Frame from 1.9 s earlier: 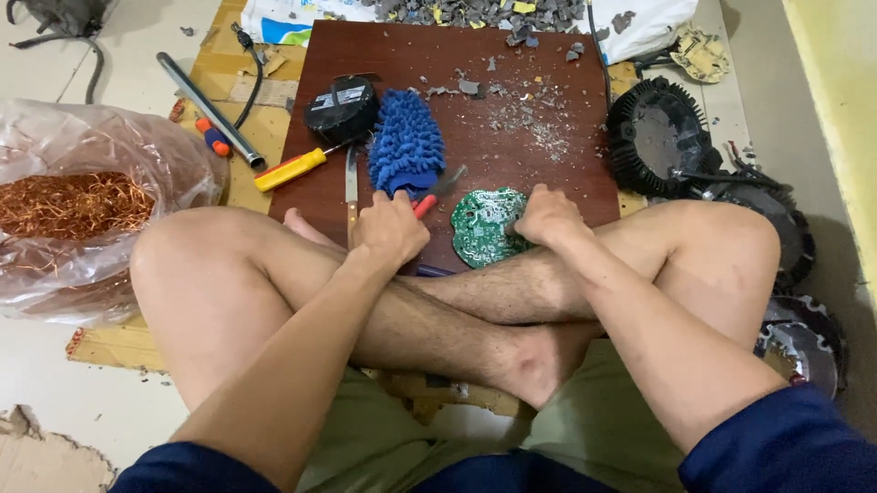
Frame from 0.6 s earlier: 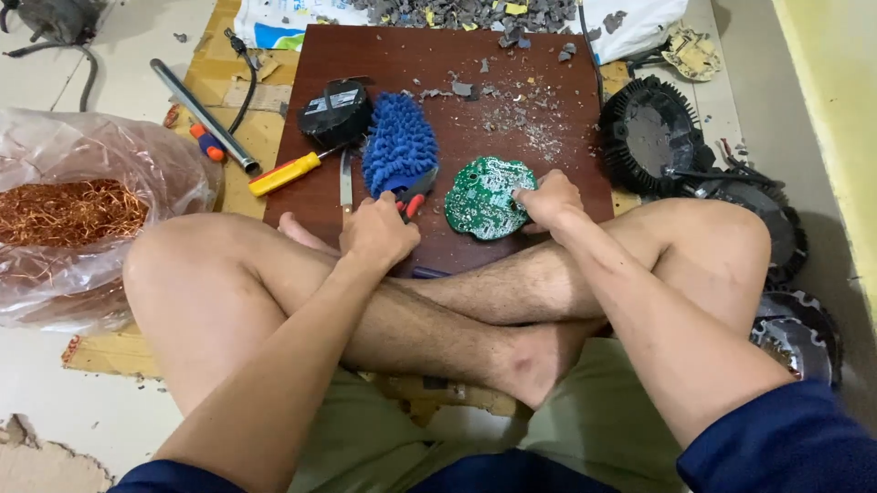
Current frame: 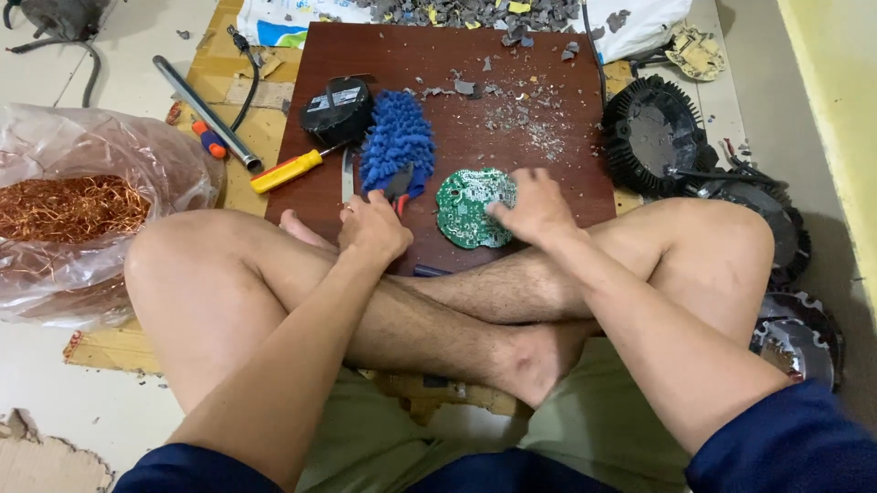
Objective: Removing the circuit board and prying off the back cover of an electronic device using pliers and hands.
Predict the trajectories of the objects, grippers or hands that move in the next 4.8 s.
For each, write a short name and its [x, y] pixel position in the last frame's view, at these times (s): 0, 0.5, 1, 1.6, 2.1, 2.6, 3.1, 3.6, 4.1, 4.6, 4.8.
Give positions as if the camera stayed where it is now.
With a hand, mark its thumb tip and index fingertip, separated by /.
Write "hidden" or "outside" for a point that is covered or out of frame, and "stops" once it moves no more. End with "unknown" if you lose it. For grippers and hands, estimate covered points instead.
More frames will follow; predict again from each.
round green circuit board: [476, 208] [476, 214] [473, 216] [465, 225] [464, 227] [465, 227] stops
red and black pliers: [399, 201] [423, 179] stops
wooden-handled knife: [347, 189] [349, 187] [400, 211] [451, 259] [452, 256] [456, 258] [434, 236] [420, 229] [407, 221] [404, 213] [409, 211]
left hand: [394, 226]/[374, 208] [349, 203]/[337, 200] [394, 189]/[399, 197] [460, 253]/[466, 264] [461, 242]/[465, 253] [466, 248]/[471, 261] [437, 242]/[434, 244] [434, 221]/[418, 223] [428, 219]/[428, 227] [442, 211]/[417, 213] [451, 214]/[429, 212]
right hand: [492, 206]/[511, 182] [481, 220]/[521, 188] [501, 228]/[510, 191] [494, 238]/[489, 196] [490, 243]/[487, 206] [491, 243]/[489, 204] [492, 241]/[484, 200] stops

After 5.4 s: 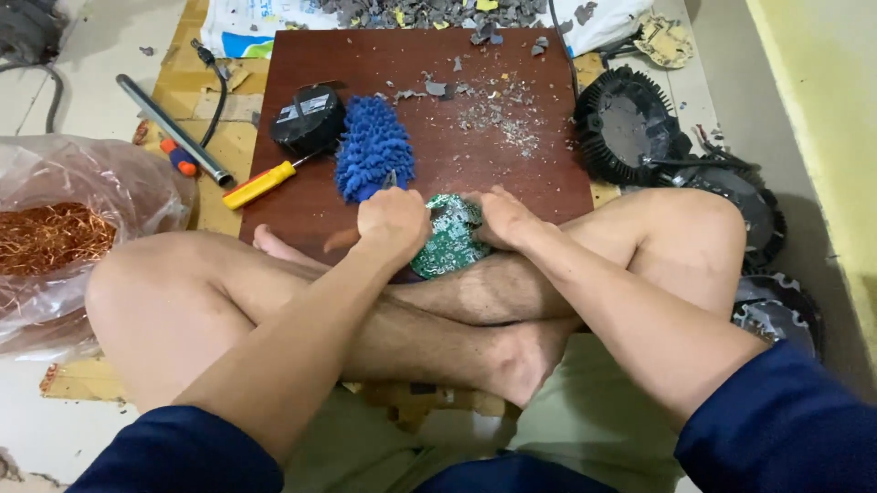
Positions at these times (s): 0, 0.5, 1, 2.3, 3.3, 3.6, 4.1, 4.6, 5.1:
left hand: [420, 211]/[405, 215] [419, 227]/[421, 232] [414, 226]/[416, 231] [417, 210]/[419, 219] [425, 210]/[414, 216] [436, 214]/[420, 217] [432, 208]/[412, 212] [412, 215]/[414, 224] [432, 212]/[419, 222]
right hand: [476, 239]/[463, 200] [482, 232]/[460, 215] [483, 242]/[476, 224] [473, 240]/[468, 199] stops

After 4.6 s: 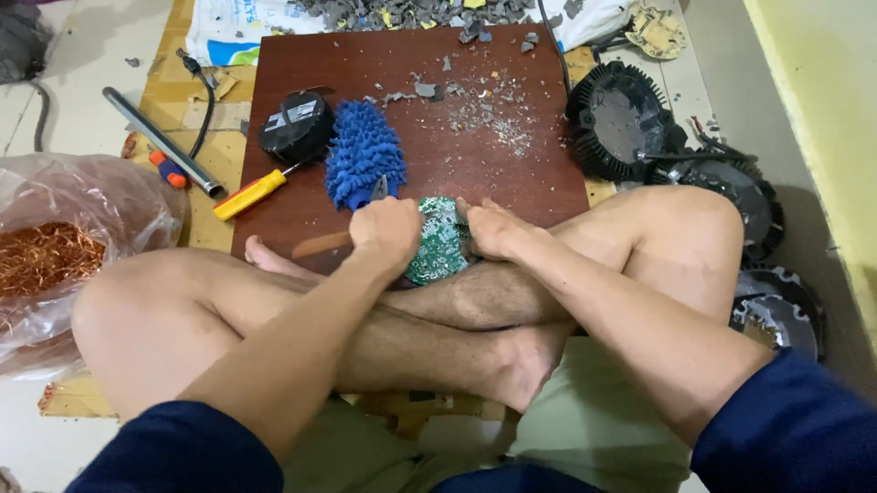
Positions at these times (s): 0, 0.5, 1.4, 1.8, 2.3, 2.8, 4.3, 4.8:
round green circuit board: [434, 240] [435, 239] [428, 241] [434, 232] [448, 198] [496, 145] [717, 194] [717, 194]
wooden-handled knife: [366, 236] [373, 236] [378, 229] [345, 222] [316, 221] [347, 225] [279, 214] [282, 218]
black finned round housing with grey filling: [619, 120] [619, 120] [619, 120] [619, 120] [619, 120] [619, 120] [596, 97] [488, 148]
left hand: [397, 220]/[400, 229] [417, 216]/[405, 227] [402, 214]/[399, 226] [384, 209]/[389, 211] [359, 198]/[359, 199] [379, 207]/[377, 204] [319, 214]/[300, 185] [329, 220]/[320, 218]
right hand: [462, 251]/[455, 204] [462, 250]/[455, 206] [463, 254]/[452, 203] [469, 244]/[476, 204] [461, 220]/[450, 207] [519, 150]/[533, 141] [596, 131]/[594, 142] [521, 168]/[523, 167]

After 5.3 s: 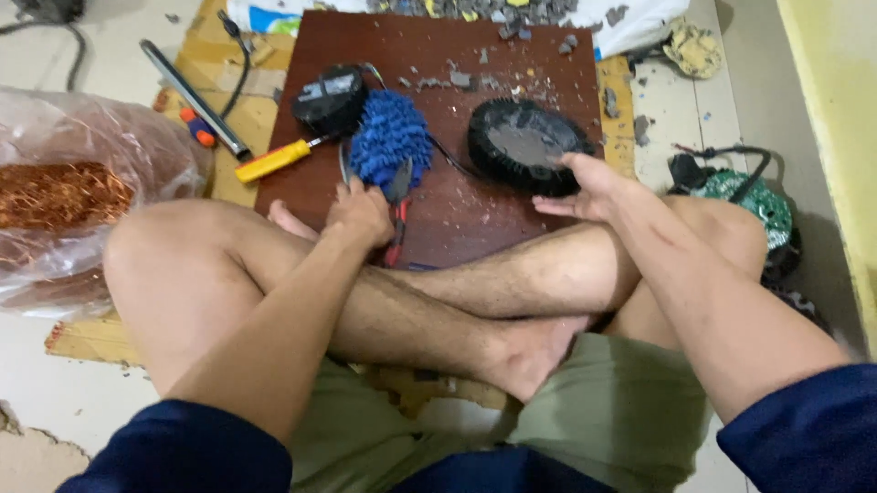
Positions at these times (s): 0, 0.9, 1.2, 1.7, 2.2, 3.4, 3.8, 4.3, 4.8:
black finned round housing with grey filling: [529, 145] [529, 143] [544, 146] [519, 178] [518, 188] [513, 185] stops
dark-handled screwdriver: [422, 267] [411, 235] [407, 223] [442, 214] [440, 210] [439, 222] [444, 224] [426, 217] [459, 231]
left hand: [378, 212]/[370, 201] [464, 267]/[431, 261] [418, 219]/[399, 225] [441, 220]/[445, 226] [440, 217]/[448, 214] [430, 239]/[438, 238] [453, 244]/[453, 251] [422, 224]/[431, 222] [484, 262]/[482, 257]
right hand: [558, 160]/[559, 174] [560, 159]/[572, 157] [583, 145]/[614, 127] [561, 165]/[569, 124] [557, 174]/[562, 138] [554, 171]/[560, 133] [555, 174]/[559, 139] [545, 179]/[553, 143] [548, 176]/[552, 140]

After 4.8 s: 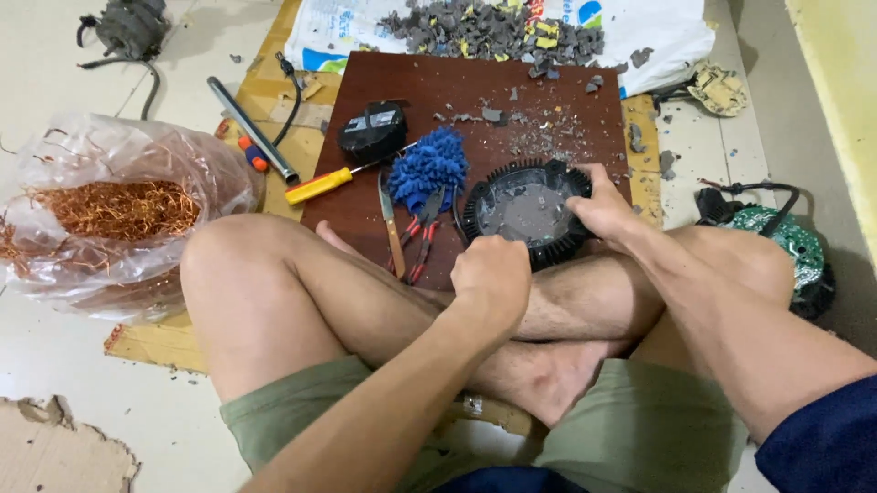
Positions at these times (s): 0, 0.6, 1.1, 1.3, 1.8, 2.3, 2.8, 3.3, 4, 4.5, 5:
black finned round housing with grey filling: [529, 214] [529, 216] [524, 224] [520, 217] [521, 215] [521, 215] [513, 215] stops
dark-handled screwdriver: [482, 248] [466, 234] [458, 231] [453, 225] [455, 224] [450, 227] [452, 229] [455, 232] [459, 235] [472, 250] [468, 246]
left hand: [505, 277]/[503, 273] [467, 252]/[459, 248] [455, 235]/[461, 234] [449, 231]/[460, 229] [447, 231]/[456, 225] [434, 233]/[450, 229] [450, 242]/[451, 241] [472, 248]/[466, 250] [456, 250]/[450, 246] [474, 275]/[469, 274] [468, 257]/[464, 255]
right hand: [566, 201]/[570, 169] [564, 204]/[573, 170] [561, 212]/[565, 180] [556, 187]/[557, 164] [490, 220]/[487, 210] [516, 198]/[515, 197] [551, 215]/[577, 178] [538, 220]/[565, 187] [544, 228]/[569, 182] stops

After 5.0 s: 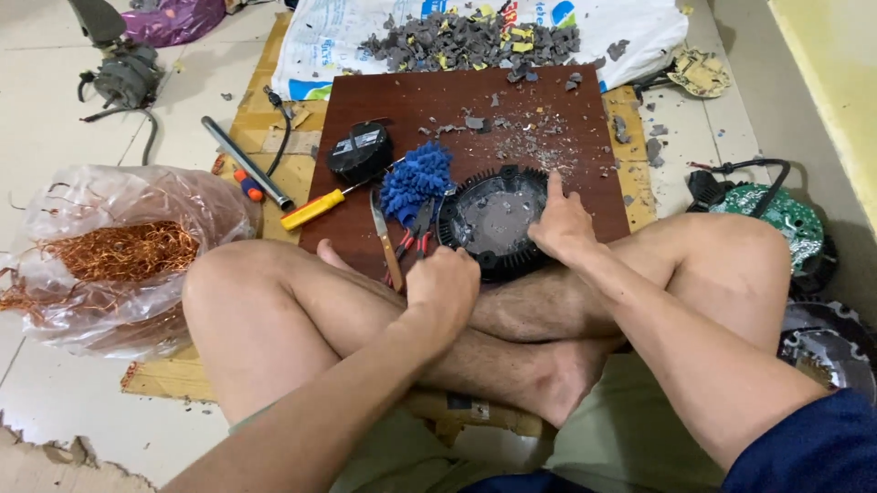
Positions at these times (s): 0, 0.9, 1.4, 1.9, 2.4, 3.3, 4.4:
dark-handled screwdriver: [456, 252] [446, 241] [444, 245] [454, 237] [456, 236] [467, 253] [444, 229]
left hand: [458, 263]/[454, 261] [437, 259]/[444, 263] [434, 246]/[439, 240] [454, 258]/[456, 255] [457, 234]/[461, 233] [470, 261]/[467, 255] [444, 242]/[445, 242]
right hand: [536, 225]/[557, 176] [537, 221]/[553, 170] [535, 221]/[553, 171] [530, 226]/[545, 176] [538, 223]/[553, 172] [531, 217]/[537, 168] [541, 205]/[554, 155]

